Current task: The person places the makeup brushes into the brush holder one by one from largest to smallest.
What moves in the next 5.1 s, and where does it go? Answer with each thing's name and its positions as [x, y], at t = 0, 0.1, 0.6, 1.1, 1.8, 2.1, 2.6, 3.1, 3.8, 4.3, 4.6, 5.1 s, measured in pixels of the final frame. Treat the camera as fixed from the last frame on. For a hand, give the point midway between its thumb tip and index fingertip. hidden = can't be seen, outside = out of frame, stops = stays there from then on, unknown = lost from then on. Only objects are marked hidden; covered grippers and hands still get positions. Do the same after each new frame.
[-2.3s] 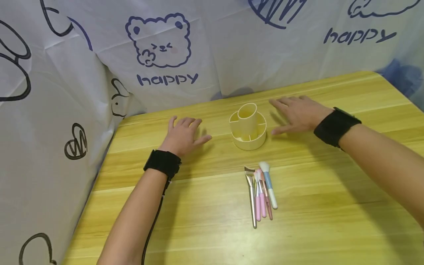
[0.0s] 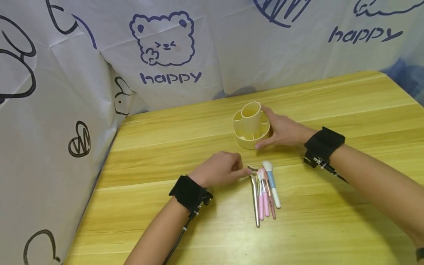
gold flat makeup brush: [256, 197] [256, 197] [256, 197] [256, 197] [255, 196] [254, 195] [249, 193] [244, 191] [239, 185] [233, 174] [231, 171] [231, 167]
left hand: [241, 170] [244, 173] [249, 178] [249, 183] [250, 182] [249, 182] [247, 179] [243, 178] [240, 173] [236, 161] [234, 159] [233, 154]

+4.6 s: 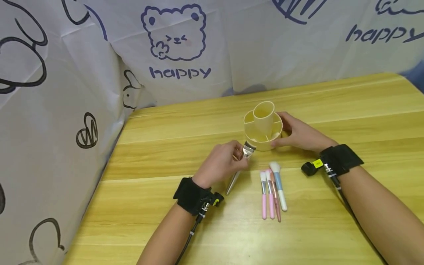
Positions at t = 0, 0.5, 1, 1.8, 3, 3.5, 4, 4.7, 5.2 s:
gold flat makeup brush: [239, 171] [239, 166] [237, 165] [236, 163] [234, 150] [236, 146] [240, 126] [236, 106] [237, 106]
left hand: [242, 158] [241, 154] [239, 153] [238, 150] [234, 138] [235, 131] [238, 114] [226, 99] [227, 100]

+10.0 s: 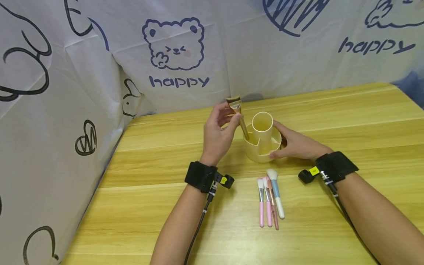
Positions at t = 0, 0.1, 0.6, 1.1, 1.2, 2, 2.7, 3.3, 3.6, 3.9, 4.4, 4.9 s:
gold flat makeup brush: [242, 121] [242, 121] [243, 122] [244, 122] [244, 123] [247, 125] [249, 127] [266, 142] stops
left hand: [234, 113] [234, 113] [236, 114] [237, 115] [237, 115] [240, 117] [244, 118] [247, 120] [251, 124] [251, 128] [262, 142] [272, 162]

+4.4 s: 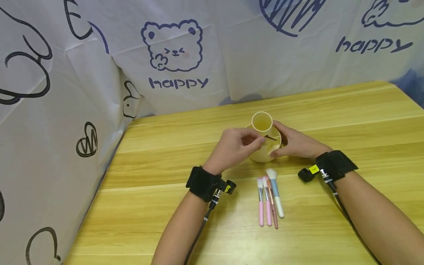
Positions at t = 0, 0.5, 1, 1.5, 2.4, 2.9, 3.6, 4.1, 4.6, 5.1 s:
blue and white makeup brush: [276, 193] [276, 193] [276, 193] [276, 193] [286, 193] [282, 195] [285, 188] [287, 170] [283, 168] [277, 163]
left hand: [261, 142] [271, 161] [271, 173] [273, 180] [278, 181] [277, 183] [279, 181] [280, 172] [279, 169] [275, 164]

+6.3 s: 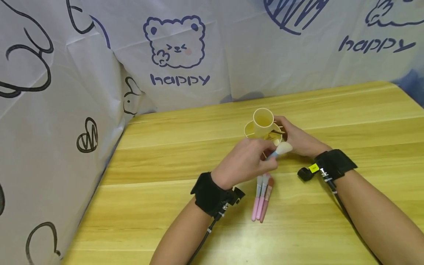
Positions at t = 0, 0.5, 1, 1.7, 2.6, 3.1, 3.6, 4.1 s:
pale yellow brush holder: [264, 131] [263, 131] [263, 130] [264, 129] [266, 140] stops
gold flat makeup brush: [272, 135] [274, 134] [275, 132] [277, 131] [279, 135] stops
blue and white makeup brush: [272, 157] [270, 154] [266, 150] [260, 145] [257, 139] stops
left hand: [269, 159] [265, 158] [262, 154] [258, 147] [255, 141] stops

